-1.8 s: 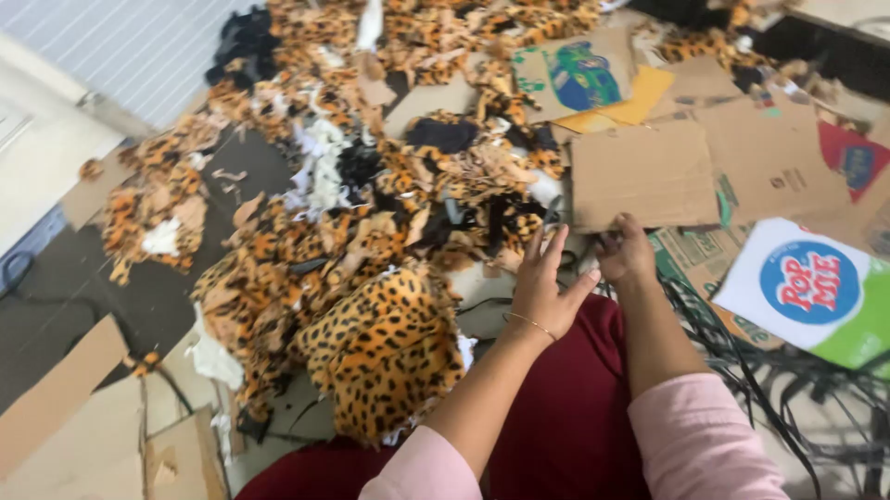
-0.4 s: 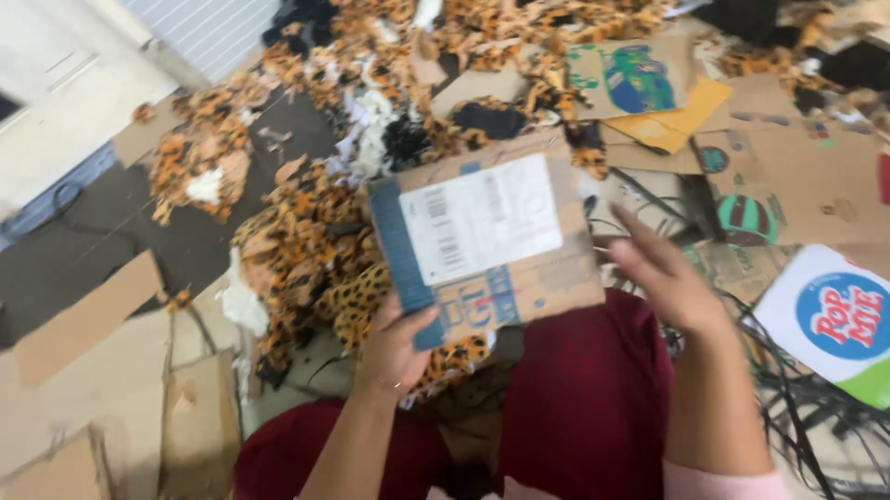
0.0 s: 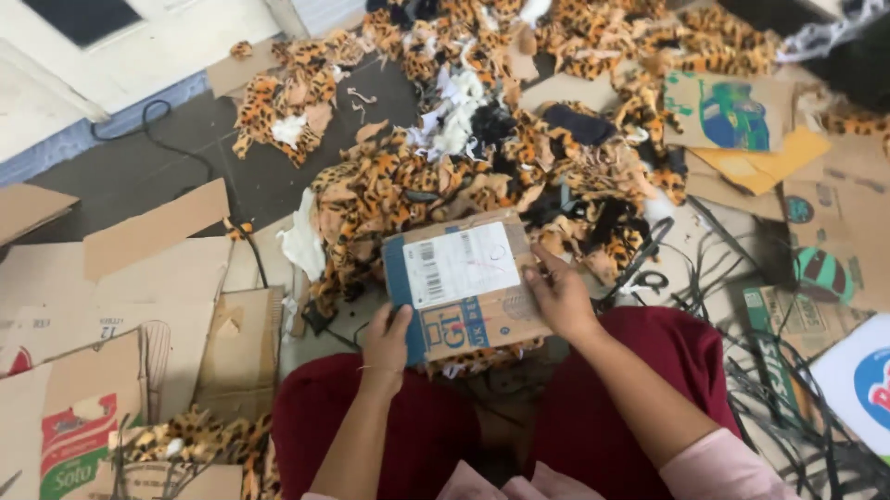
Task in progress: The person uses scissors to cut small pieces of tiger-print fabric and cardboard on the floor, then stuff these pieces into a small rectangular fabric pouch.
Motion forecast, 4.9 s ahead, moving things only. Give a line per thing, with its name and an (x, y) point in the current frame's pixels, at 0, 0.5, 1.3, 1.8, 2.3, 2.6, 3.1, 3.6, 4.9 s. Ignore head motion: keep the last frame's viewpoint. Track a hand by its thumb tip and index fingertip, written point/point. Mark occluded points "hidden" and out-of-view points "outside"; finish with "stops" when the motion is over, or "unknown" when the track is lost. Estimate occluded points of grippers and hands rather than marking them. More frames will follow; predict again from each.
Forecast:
black plastic strap: hidden hidden (555, 295) (569, 283) (470, 299) (467, 300) (533, 268) (455, 288) (431, 290)
left hand: (405, 305)/(391, 303) (422, 306)/(386, 284) (494, 321)/(477, 278) (492, 318)/(477, 276) (485, 318)/(470, 291) (477, 301)/(474, 291) (489, 316)/(475, 282) (462, 310)/(446, 280) (339, 315)/(331, 324)
right hand: (528, 272)/(531, 244) (544, 259)/(545, 254) (565, 291)/(565, 289) (595, 276)/(591, 271) (466, 289)/(464, 280) (470, 299)/(464, 291) (526, 257)/(529, 252) (472, 292)/(467, 289) (465, 294)/(463, 286)

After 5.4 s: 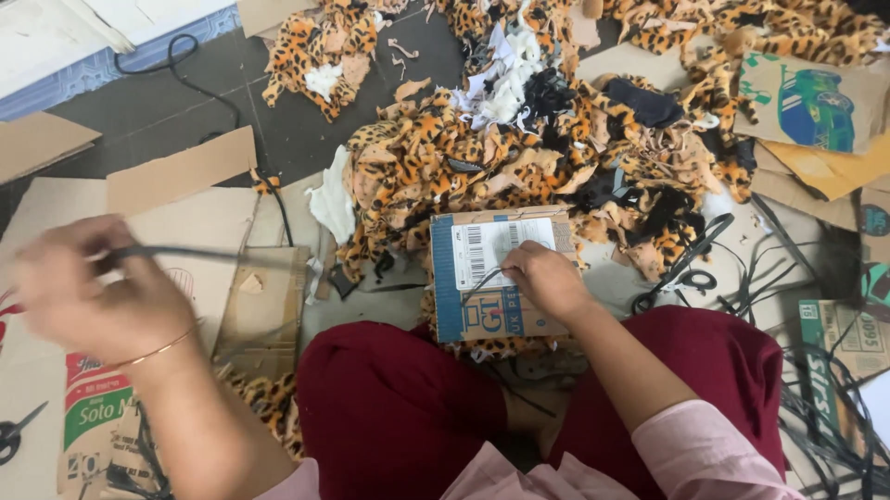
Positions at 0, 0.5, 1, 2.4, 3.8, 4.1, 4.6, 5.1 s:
black plastic strap: (216, 256) (590, 255) (628, 271) (512, 268) (504, 244) (510, 241) (516, 265) (513, 246)
left hand: (100, 231)/(117, 229) (516, 293)/(500, 235) (536, 308)/(518, 252) (511, 244)/(491, 264) (479, 274)/(502, 253) (507, 271)/(513, 250) (516, 270)/(511, 270) (503, 256)/(503, 256)
right hand: (511, 273)/(509, 275) (598, 232)/(598, 226) (784, 230)/(787, 226) (525, 289)/(522, 220) (509, 262)/(507, 254) (511, 267)/(508, 259) (519, 279)/(515, 260) (539, 313)/(528, 267)

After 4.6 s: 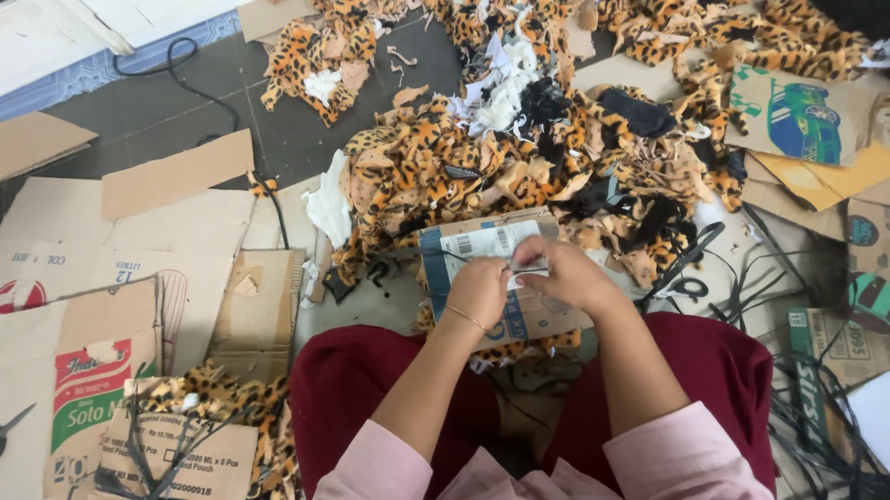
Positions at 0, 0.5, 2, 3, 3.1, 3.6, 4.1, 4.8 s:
black plastic strap: (512, 269) (509, 251) (526, 268) (505, 278) (505, 276) (504, 276) (501, 280) (506, 269)
left hand: (512, 275)/(507, 275) (499, 260)/(499, 261) (509, 267)/(507, 284) (482, 283)/(469, 282) (480, 282)/(468, 280) (467, 286)/(456, 288) (481, 287)/(455, 289) (497, 260)/(494, 231)
right hand: (514, 283)/(511, 264) (534, 317)/(523, 271) (568, 231)/(562, 235) (527, 240)/(516, 252) (531, 239)/(522, 250) (551, 235)/(540, 248) (523, 233)/(527, 270) (491, 278)/(498, 278)

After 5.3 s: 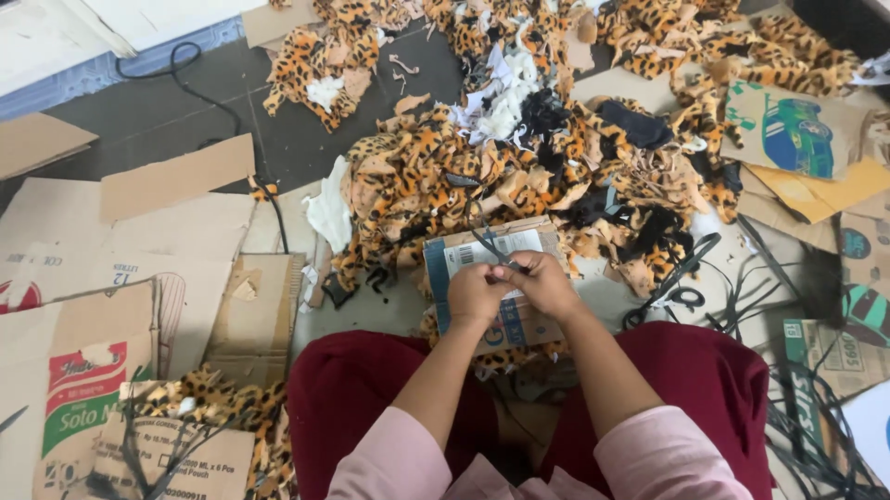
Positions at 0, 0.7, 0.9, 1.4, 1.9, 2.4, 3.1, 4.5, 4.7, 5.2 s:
black plastic strap: (498, 258) (498, 283) (496, 279) (505, 273) (505, 285) (510, 280) (504, 280) (497, 291) (495, 288) (484, 296)
left hand: (512, 282)/(498, 282) (516, 294)/(508, 290) (510, 285)/(510, 285) (514, 284)/(510, 283) (484, 290)/(477, 293) (504, 287)/(497, 283) (505, 294)/(500, 290) (479, 311)/(471, 314) (479, 300)/(467, 303) (464, 308)/(451, 305)
right hand: (492, 272)/(500, 281) (550, 224)/(526, 237) (534, 216)/(515, 221) (507, 274)/(508, 267) (524, 277)/(532, 278) (522, 278)/(529, 276) (504, 281)/(506, 273) (514, 291)/(508, 288) stops

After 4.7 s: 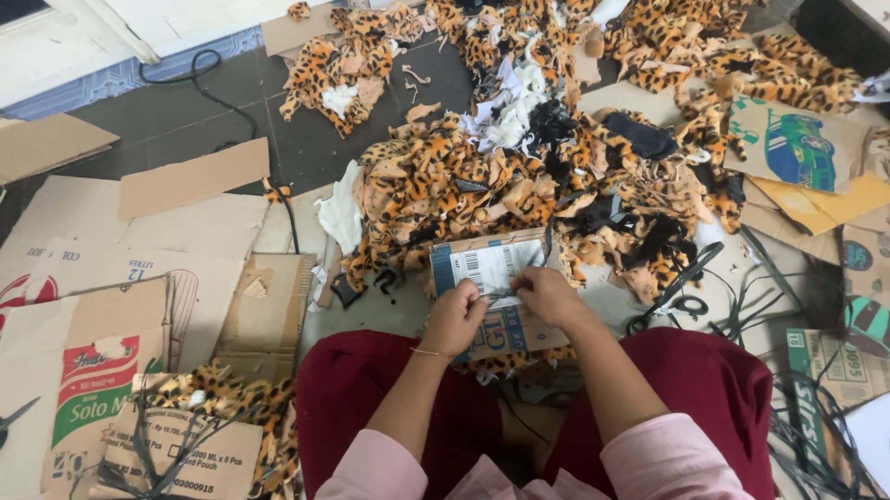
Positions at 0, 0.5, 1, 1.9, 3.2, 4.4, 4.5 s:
black plastic strap: (501, 292) (490, 299) (494, 299) (535, 289) (506, 278) (504, 292) (502, 288)
left hand: (485, 302)/(473, 305) (470, 310)/(457, 307) (470, 317)/(458, 311) (518, 296)/(517, 286) (518, 288)/(506, 271) (499, 304)/(502, 295) (506, 305)/(501, 294)
right hand: (519, 295)/(514, 292) (518, 292)/(514, 290) (530, 294)/(522, 284) (562, 313)/(554, 310) (505, 294)/(506, 286) (512, 300)/(514, 278) (513, 303)/(512, 282)

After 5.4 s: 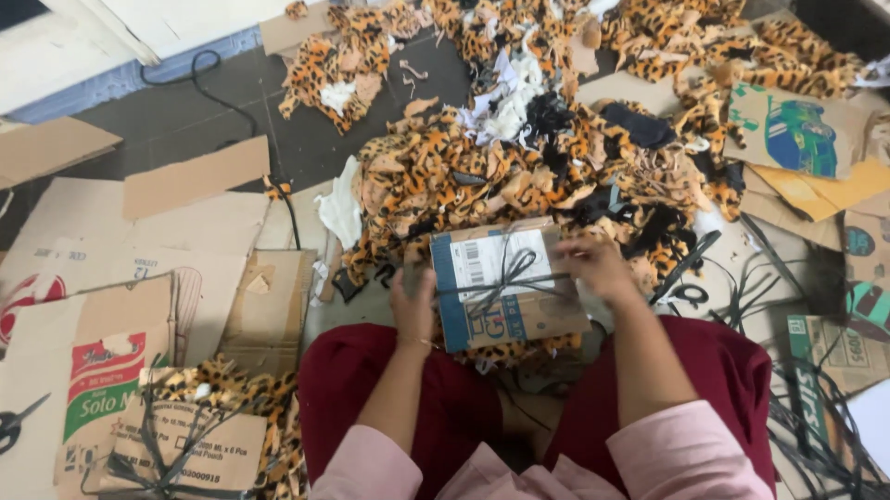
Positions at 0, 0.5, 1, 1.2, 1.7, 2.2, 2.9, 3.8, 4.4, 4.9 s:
cardboard piece with white shipping label: (506, 285) (506, 286) (509, 286) (508, 289) (509, 286) (506, 284) (506, 284) (506, 284) (504, 295) (510, 308)
black plastic strap: (526, 412) (526, 412) (519, 410) (519, 402) (490, 374) (514, 338) (537, 314) (523, 245) (541, 261) (507, 286)
left hand: (427, 269)/(398, 271) (465, 297)/(426, 294) (464, 301)/(433, 293) (464, 302)/(432, 294) (464, 295)/(425, 284) (527, 369)/(508, 341) (523, 340)/(510, 341) (509, 291)/(499, 282) stops
right hand: (562, 268)/(554, 250) (536, 264)/(560, 282) (517, 406)/(522, 399) (510, 402)/(516, 399) (509, 399)/(502, 389) (521, 346)/(515, 333) (586, 293)/(583, 289) (543, 246)/(546, 218) (491, 244)/(495, 233) (497, 244)/(503, 246)

